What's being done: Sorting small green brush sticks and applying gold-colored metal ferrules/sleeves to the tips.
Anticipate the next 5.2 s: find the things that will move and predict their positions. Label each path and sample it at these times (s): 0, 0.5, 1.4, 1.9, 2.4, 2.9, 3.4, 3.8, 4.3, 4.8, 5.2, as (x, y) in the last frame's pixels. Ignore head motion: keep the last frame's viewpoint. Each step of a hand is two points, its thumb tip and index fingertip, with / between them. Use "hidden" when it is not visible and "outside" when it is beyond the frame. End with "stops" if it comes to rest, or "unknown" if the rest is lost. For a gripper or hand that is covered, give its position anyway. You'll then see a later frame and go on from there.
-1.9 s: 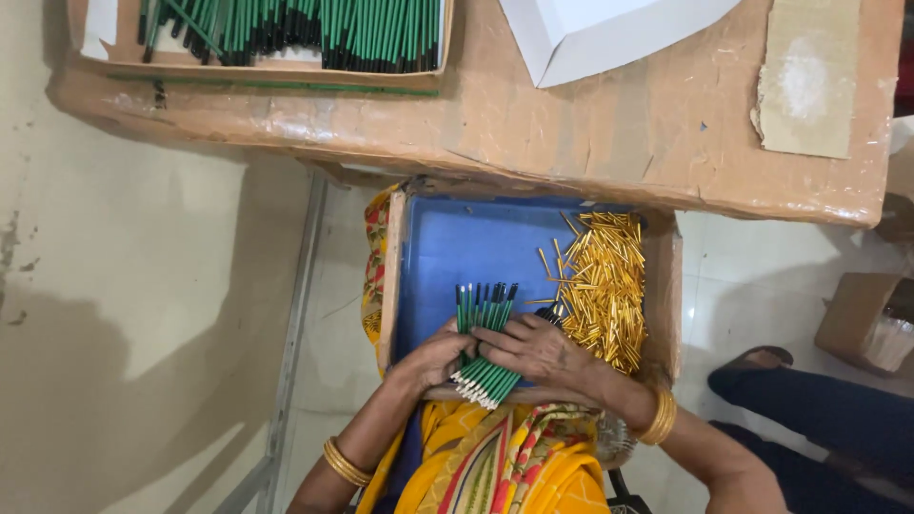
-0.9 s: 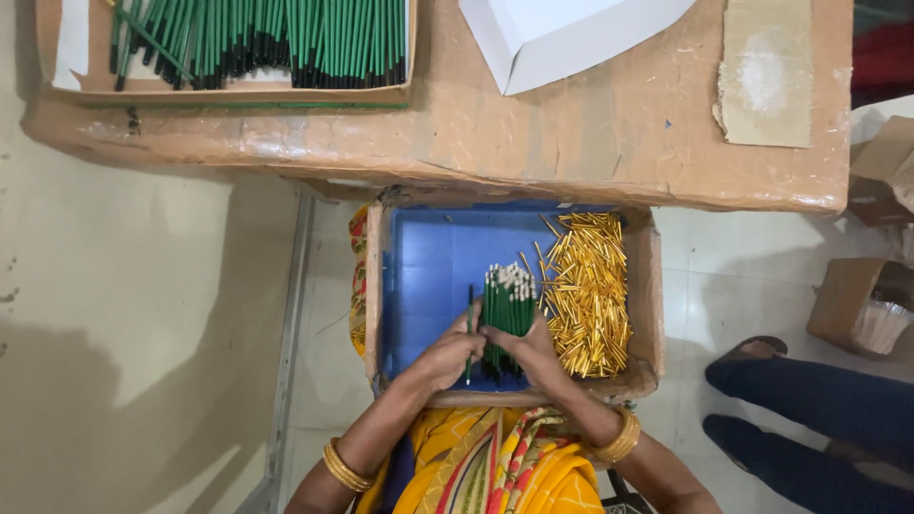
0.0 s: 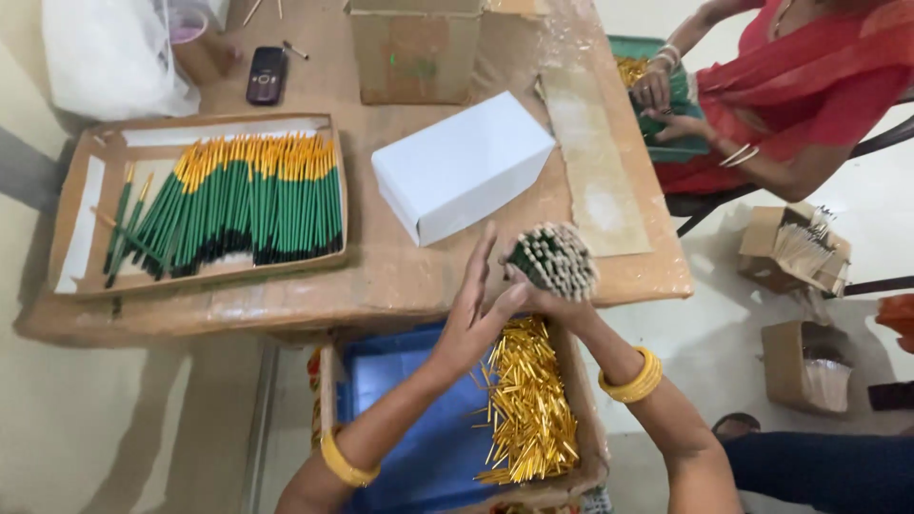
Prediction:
bundle of green brush sticks: (550, 264) (547, 240) (545, 252) (560, 305) (583, 228) (576, 226) (574, 233) (571, 234) (570, 233) (580, 236) (583, 234)
white cardboard box cover: (461, 166) (461, 166) (461, 166) (461, 166) (461, 166) (461, 166) (461, 166) (461, 166) (461, 166) (461, 166) (482, 159)
left hand: (513, 287)/(487, 233) (578, 255)/(574, 206) (554, 261)/(566, 221) (578, 312)/(590, 264) (577, 255)/(565, 207) (583, 254)/(564, 216) (582, 261)/(572, 224) (576, 266)/(565, 215) (582, 266)/(574, 229) (541, 270)/(523, 222) (459, 231)/(392, 137)
right hand: (502, 290)/(505, 265) (529, 259)/(526, 222) (518, 335)/(508, 321) (535, 390)/(519, 372) (556, 208)/(572, 207) (540, 225)/(559, 219) (532, 242)/(553, 222) (605, 213)/(566, 213) (534, 230)/(552, 219) (566, 208)/(583, 211) (565, 207)/(583, 209)

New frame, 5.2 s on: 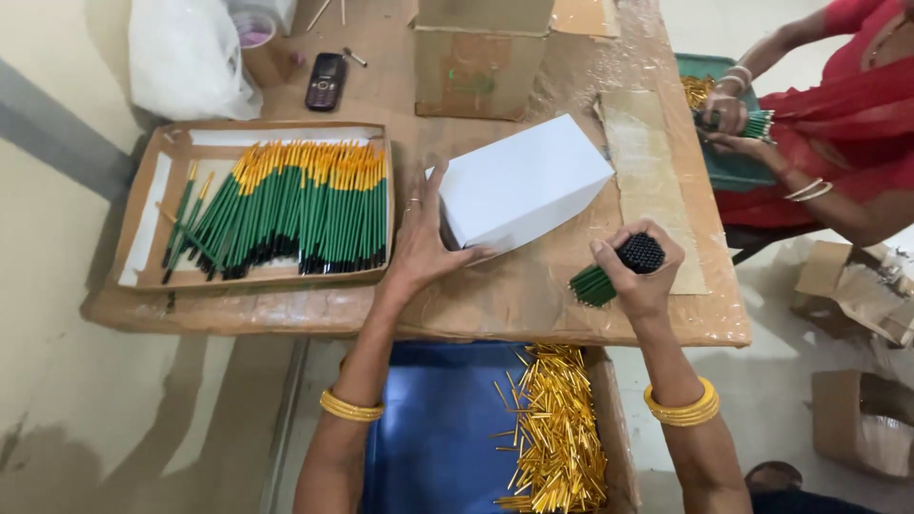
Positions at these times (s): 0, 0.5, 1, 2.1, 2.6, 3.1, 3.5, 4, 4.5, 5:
bundle of green brush sticks: (617, 268) (624, 214) (538, 134) (524, 148) (597, 136) (664, 163) (656, 168) (666, 150) (656, 140) (711, 247)
white cardboard box cover: (520, 186) (490, 111) (342, 109) (347, 122) (487, 131) (494, 177) (485, 186) stops
left hand: (492, 257)/(434, 164) (436, 185)/(396, 144) (328, 204)/(340, 180) (329, 208)/(337, 185) (422, 188)/(385, 147) (477, 224)/(434, 157) (623, 292)/(627, 225) (631, 321)/(623, 252) (631, 318)/(624, 253) (626, 345)/(615, 314)
right hand: (600, 240)/(617, 243) (614, 187)/(635, 189) (520, 108)/(537, 110) (498, 128)/(516, 131) (603, 96)/(618, 95) (652, 133)/(672, 138) (640, 140)/(659, 146) (657, 123)/(673, 131) (646, 120)/(663, 127) (753, 218)/(760, 230)

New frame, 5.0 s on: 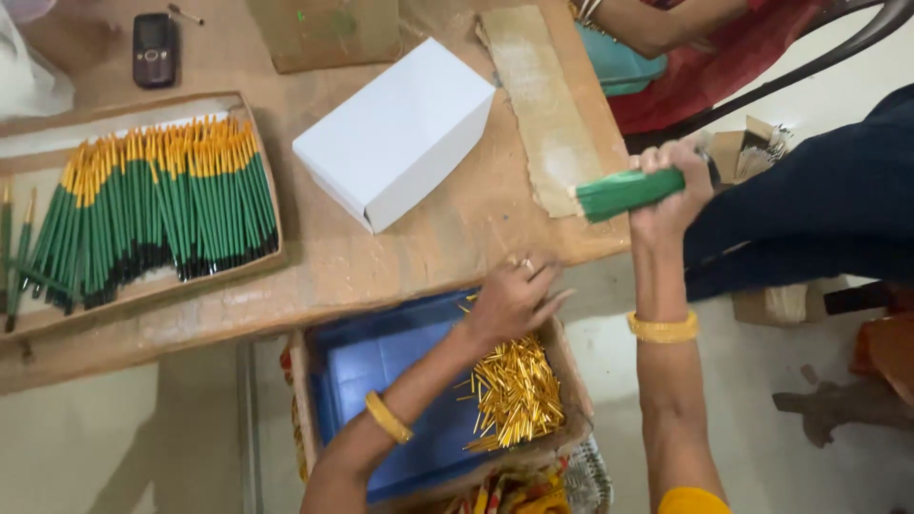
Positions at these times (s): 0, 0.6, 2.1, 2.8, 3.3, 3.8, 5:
bundle of green brush sticks: (636, 188) (421, 409) (391, 409) (385, 398) (358, 403) (375, 410) (377, 387)
green brush stick: hidden hidden (338, 392) (339, 379) (283, 380) (283, 380) hidden
gold metal ferrule: hidden hidden (328, 357) (355, 358) (282, 357) (282, 357) hidden
green brush stick: hidden hidden hidden hidden hidden (392, 399) (407, 373)
gold metal ferrule: hidden hidden hidden hidden hidden (421, 355) (428, 335)
left hand: (568, 300)/(553, 269) (439, 423)/(446, 400) (416, 431)/(415, 418) (409, 418)/(400, 399) (390, 416)/(382, 401) (402, 433)/(400, 420) (406, 412)/(408, 397)
right hand: (672, 153)/(679, 164) (455, 429)/(445, 441) (452, 339)/(446, 345) (445, 361)/(445, 368) (455, 325)/(449, 320) (427, 338)/(425, 344) (451, 332)/(448, 333)

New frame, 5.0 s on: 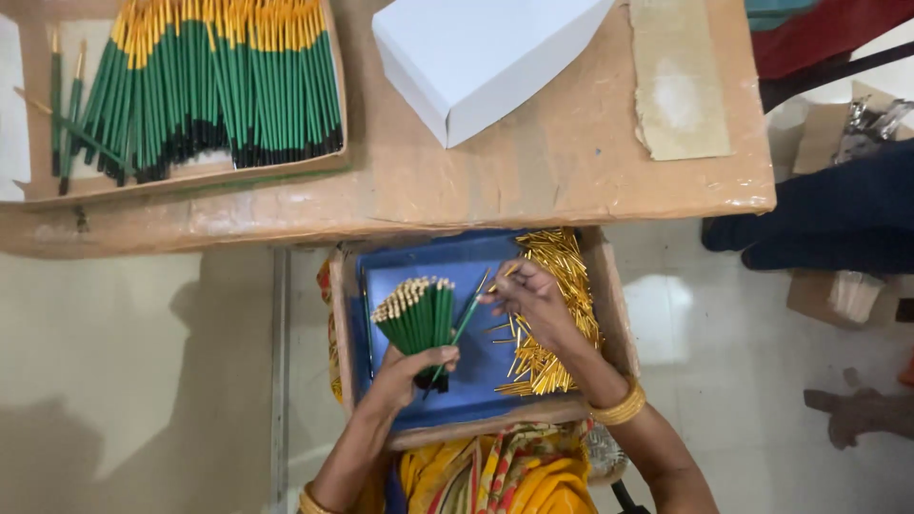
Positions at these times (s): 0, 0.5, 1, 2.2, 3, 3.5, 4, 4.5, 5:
bundle of green brush sticks: (418, 323) (430, 327) (414, 327) (422, 322) (416, 323) (409, 327) (413, 326) (437, 344) (408, 333)
gold metal ferrule: (500, 283) (494, 300) (494, 291) (494, 291) hidden hidden hidden hidden hidden
green brush stick: hidden hidden hidden (465, 338) (443, 357) (443, 357) hidden hidden hidden
gold metal ferrule: hidden hidden hidden (495, 300) (472, 318) (472, 318) hidden hidden hidden
green brush stick: hidden hidden hidden hidden hidden (444, 334) (453, 344) (461, 334) (456, 296)
gold metal ferrule: hidden hidden hidden hidden hidden (482, 286) (482, 307) (472, 322) hidden
left hand: (447, 353)/(449, 337) (457, 356)/(454, 340) (439, 352)/(432, 344) (454, 354)/(458, 337) (435, 348)/(423, 336) (439, 351)/(436, 332) (440, 359)/(445, 341) (449, 364)/(442, 343) (432, 357)/(430, 350)
right hand: (504, 279)/(500, 280) (492, 298)/(496, 300) (520, 257)/(520, 242) (514, 279)/(509, 282) (484, 287)/(485, 280) (477, 287)/(478, 280) (491, 288)/(489, 293) (478, 310)/(474, 318) (498, 280)/(483, 264)

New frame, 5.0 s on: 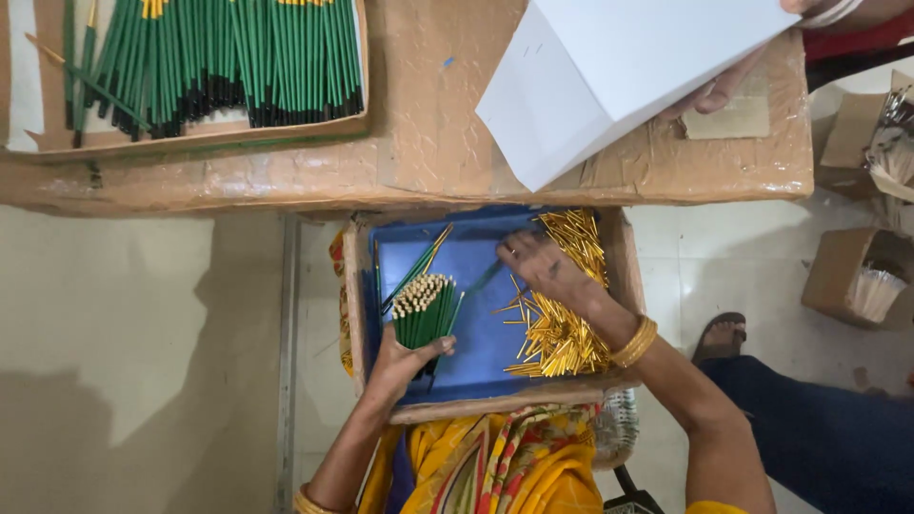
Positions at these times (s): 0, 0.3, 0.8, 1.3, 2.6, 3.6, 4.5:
bundle of green brush sticks: (424, 313) (421, 309) (424, 310) (445, 331) (466, 327) (428, 302) (452, 321)
green brush stick: (451, 317) (459, 323) (461, 329) (477, 311) hidden hidden hidden
gold metal ferrule: hidden (504, 248) (489, 290) (491, 290) hidden hidden hidden
left hand: (448, 339)/(446, 331) (455, 333)/(454, 320) (454, 338)/(458, 323) (454, 347)/(447, 328) (462, 346)/(459, 323) (455, 338)/(451, 322) (467, 354)/(463, 345)
right hand: (519, 265)/(505, 248) (503, 254)/(502, 249) (501, 271)/(496, 274) (496, 282)/(494, 285) (509, 292)/(507, 296) outside outside

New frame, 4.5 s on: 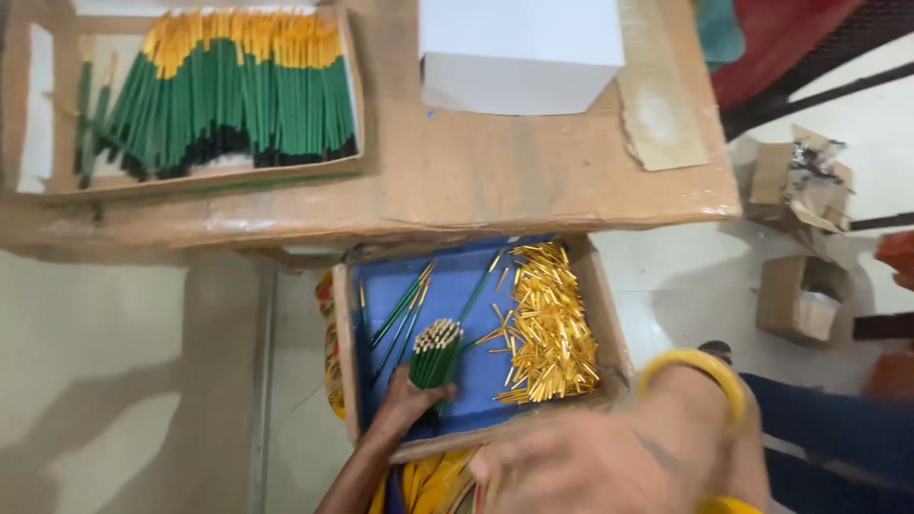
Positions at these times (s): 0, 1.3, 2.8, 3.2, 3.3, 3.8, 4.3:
bundle of green brush sticks: (434, 357) (401, 344) (400, 358) (397, 347) (400, 347) (441, 366) (403, 337)
left hand: (451, 388)/(447, 379) (421, 369)/(412, 358) (426, 381)/(415, 380) (435, 369)/(431, 358) (438, 371)/(434, 361) (436, 382)/(430, 362) (434, 368)/(428, 360)
right hand: outside (492, 287)/(493, 283) (482, 305)/(467, 286) (472, 299)/(468, 300) (475, 301)/(472, 304) (473, 322)/(475, 327) (484, 283)/(481, 280)

